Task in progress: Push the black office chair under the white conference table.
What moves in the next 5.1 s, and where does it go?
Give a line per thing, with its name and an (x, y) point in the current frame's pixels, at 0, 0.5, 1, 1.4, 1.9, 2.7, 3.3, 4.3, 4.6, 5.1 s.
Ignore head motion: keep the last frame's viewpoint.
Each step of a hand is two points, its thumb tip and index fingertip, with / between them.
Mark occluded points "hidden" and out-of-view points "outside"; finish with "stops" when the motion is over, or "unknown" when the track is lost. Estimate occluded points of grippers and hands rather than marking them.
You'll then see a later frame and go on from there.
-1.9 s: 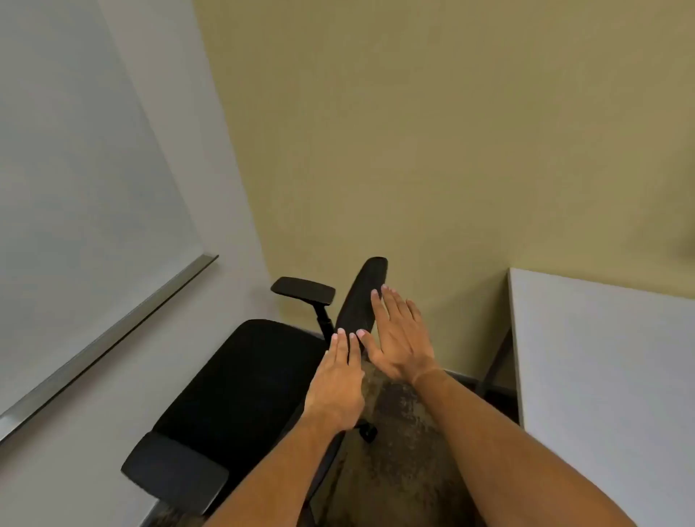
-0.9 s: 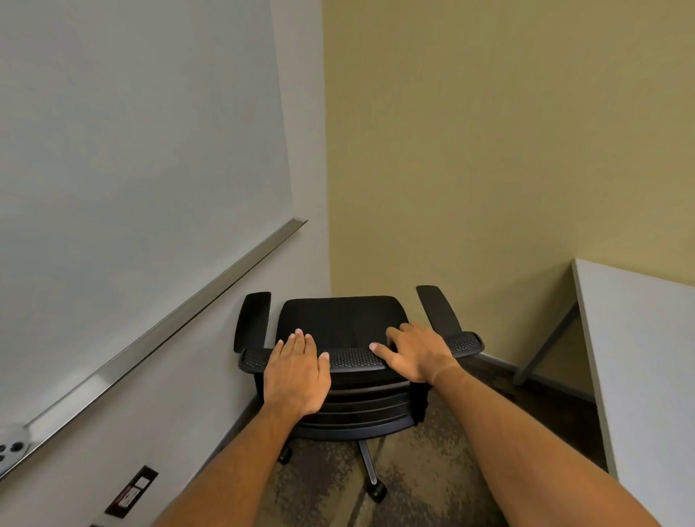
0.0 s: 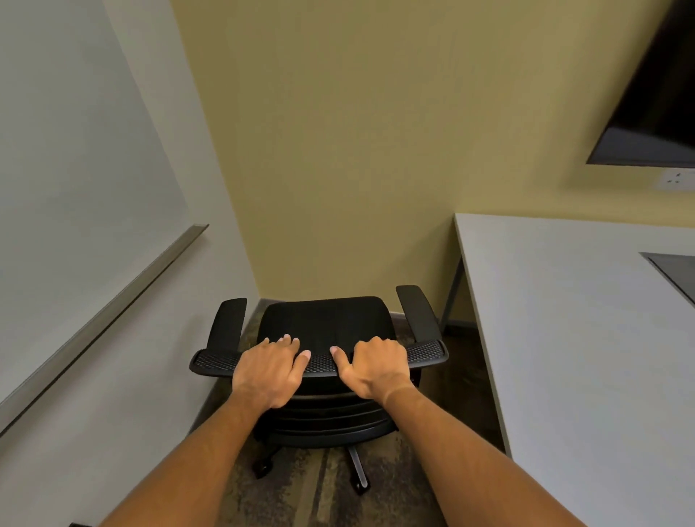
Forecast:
black office chair with slatted mesh back: (324, 375) (347, 348) (368, 321) (387, 302) (399, 281) (405, 271) (381, 276) (389, 279) (392, 274) (410, 276)
left hand: (305, 351)/(296, 340) (325, 317)/(324, 305) (361, 292)/(361, 280) (381, 273)/(382, 260) (401, 254)/(409, 246) (414, 247)/(426, 241) (388, 255)/(403, 248) (382, 242)/(407, 240) (388, 239)/(412, 236) (415, 244)/(439, 241)
right hand: (331, 348)/(367, 376) (344, 321)/(372, 353) (375, 299)/(398, 330) (389, 282)/(416, 279) (404, 259)/(435, 270) (417, 252)/(445, 268) (389, 256)/(397, 283) (384, 258)/(412, 276) (389, 252)/(418, 268) (415, 255)/(445, 268)

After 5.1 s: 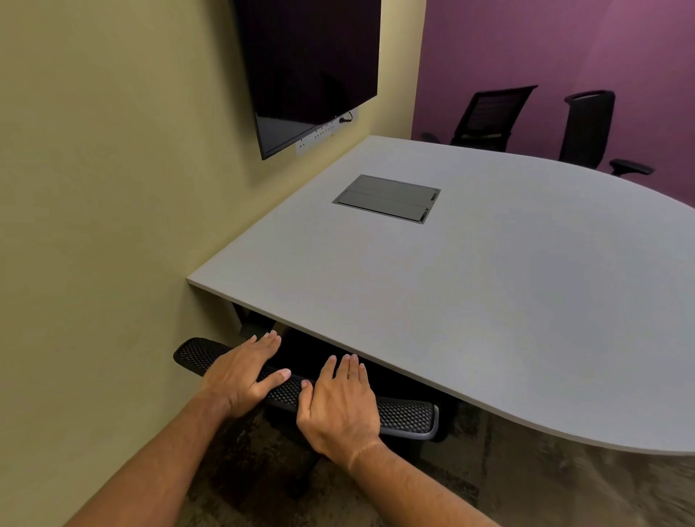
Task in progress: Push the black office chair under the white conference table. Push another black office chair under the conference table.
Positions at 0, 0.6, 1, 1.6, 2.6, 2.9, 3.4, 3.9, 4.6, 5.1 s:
black office chair with slatted mesh back: (315, 404) (323, 383) (320, 383) (335, 377) stops
left hand: (287, 370)/(279, 333) (306, 322)/(294, 288) (299, 319)/(288, 284) (369, 329)/(358, 275) outside outside outside outside outside outside
right hand: (306, 382)/(336, 353) (318, 333)/(354, 302) (308, 327)/(345, 298) (367, 331)/(411, 293) outside outside outside outside outside outside

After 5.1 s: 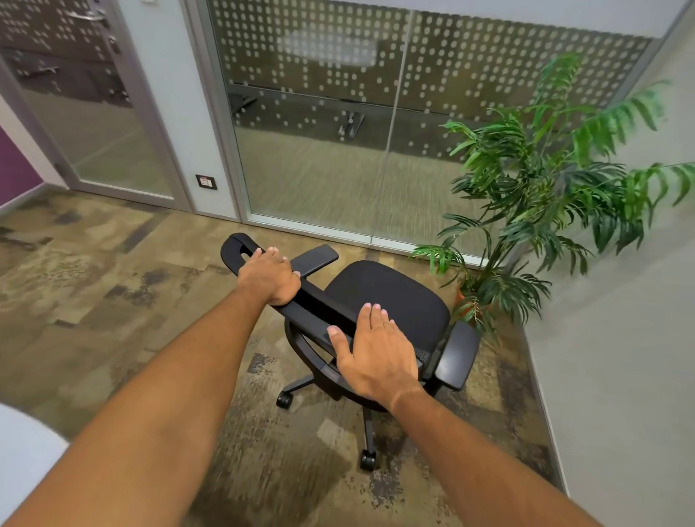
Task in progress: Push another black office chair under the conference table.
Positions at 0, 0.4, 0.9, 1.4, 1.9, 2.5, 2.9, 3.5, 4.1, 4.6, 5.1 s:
black office chair with padded back and top handle: (356, 324) (357, 339) (356, 377) (364, 430) (375, 526) outside outside outside outside outside outside
left hand: (295, 269)/(279, 260) (306, 304)/(282, 288) (341, 396)/(299, 382) outside/(332, 523) outside outside unknown
right hand: (334, 329)/(369, 303) (365, 354)/(400, 335) (438, 436)/(449, 390) outside/(500, 472) outside outside outside outside outside outside outside

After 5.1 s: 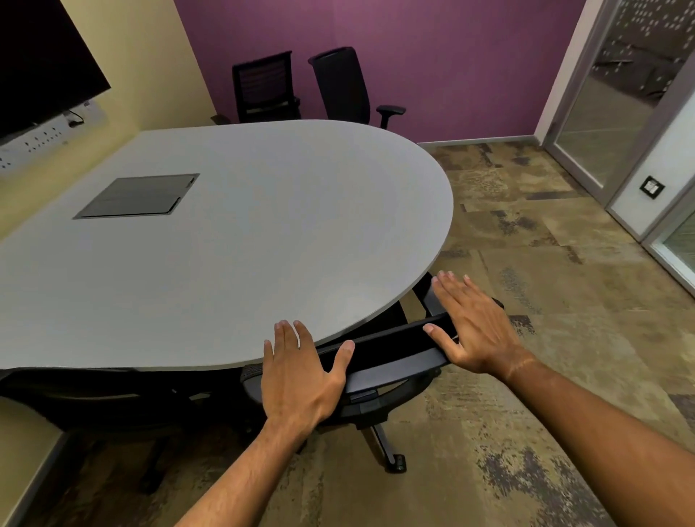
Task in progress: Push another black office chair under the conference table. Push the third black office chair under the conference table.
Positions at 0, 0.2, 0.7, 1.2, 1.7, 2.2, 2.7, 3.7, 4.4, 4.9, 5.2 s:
black office chair with padded back and top handle: (364, 375) (358, 368) (330, 352) (336, 343) (338, 345) (348, 336) stops
left hand: (348, 343)/(293, 317) (339, 337)/(285, 312) (311, 319)/(259, 297) (326, 307)/(273, 287) (329, 312)/(275, 290) (353, 286)/(312, 248) (424, 211)/(399, 165) (539, 108)/(514, 84) (510, 73)/(491, 57) (502, 51)/(481, 39) (479, 49)/(461, 38)
right hand: (427, 322)/(439, 281) (416, 315)/(426, 273) (378, 300)/(392, 258) (387, 284)/(396, 244) (388, 286)/(397, 245) (392, 275)/(407, 227) (460, 210)/(493, 161) (567, 110)/(587, 78) (540, 69)/(549, 48) (523, 52)/(524, 36) (498, 47)/(499, 32)

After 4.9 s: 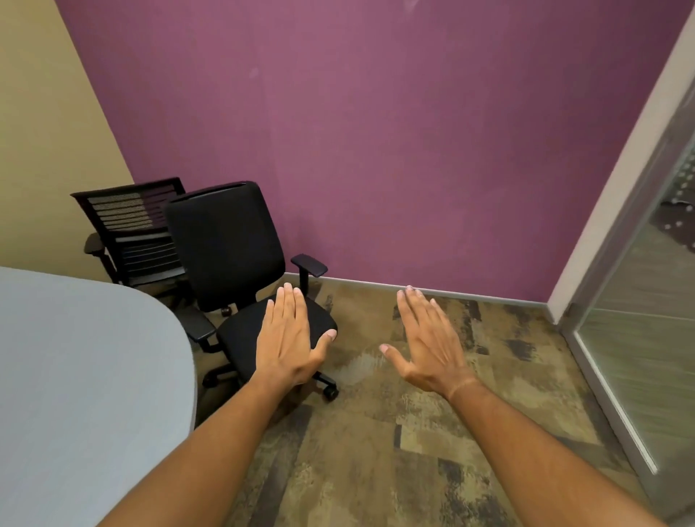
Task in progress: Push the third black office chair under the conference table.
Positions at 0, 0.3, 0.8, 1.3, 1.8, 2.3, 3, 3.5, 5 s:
black office chair with padded back and top handle: (244, 291) (244, 291) (244, 291) (244, 291) (244, 291) (244, 291) (244, 291) (243, 281) (276, 291)
left hand: (333, 325)/(295, 285) (341, 271)/(311, 243) (342, 205)/(318, 187) (326, 179)/(301, 169) (288, 176)/(264, 172) (255, 180)/(230, 178) (246, 190)/(224, 193) (261, 189)/(239, 193) (268, 201)/(255, 206)
right hand: (383, 342)/(402, 292) (378, 276)/(392, 241) (365, 204)/(375, 179) (344, 180)/(344, 159) (305, 176)/(301, 157) (260, 177)/(249, 163) (237, 188)/(222, 179) (262, 187)/(249, 178) (274, 182)/(269, 188)

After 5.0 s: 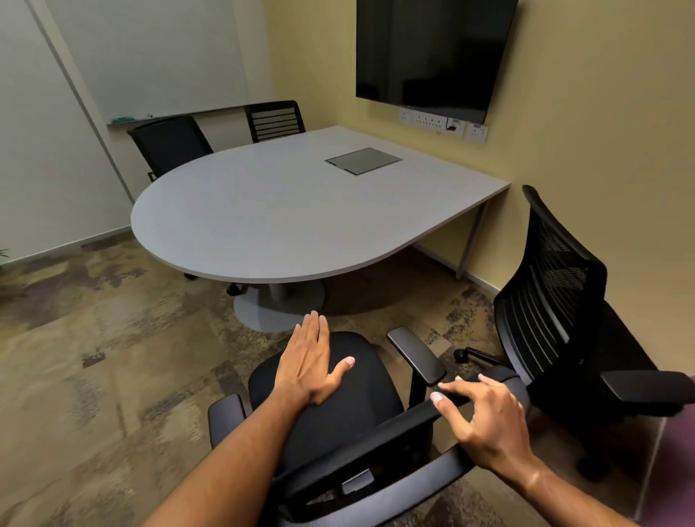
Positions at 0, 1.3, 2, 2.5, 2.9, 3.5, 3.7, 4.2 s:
black office chair with padded back and top handle: (358, 440) (307, 399) (297, 388) (312, 402) (316, 392) (328, 367) (331, 357) (343, 332)
left hand: (351, 354)/(321, 312) (275, 378)/(250, 334) (254, 375)/(233, 343) (267, 400)/(247, 362) (287, 388)/(262, 348) (310, 342)/(278, 314) (323, 324)/(290, 304) (341, 280)/(303, 269)
right hand: (436, 394)/(439, 389) (312, 384)/(322, 348) (297, 361)/(330, 353) (314, 394)/(345, 375) (332, 376)/(357, 349) (346, 332)/(369, 324) (356, 312)/(372, 303) (366, 270)/(376, 260)

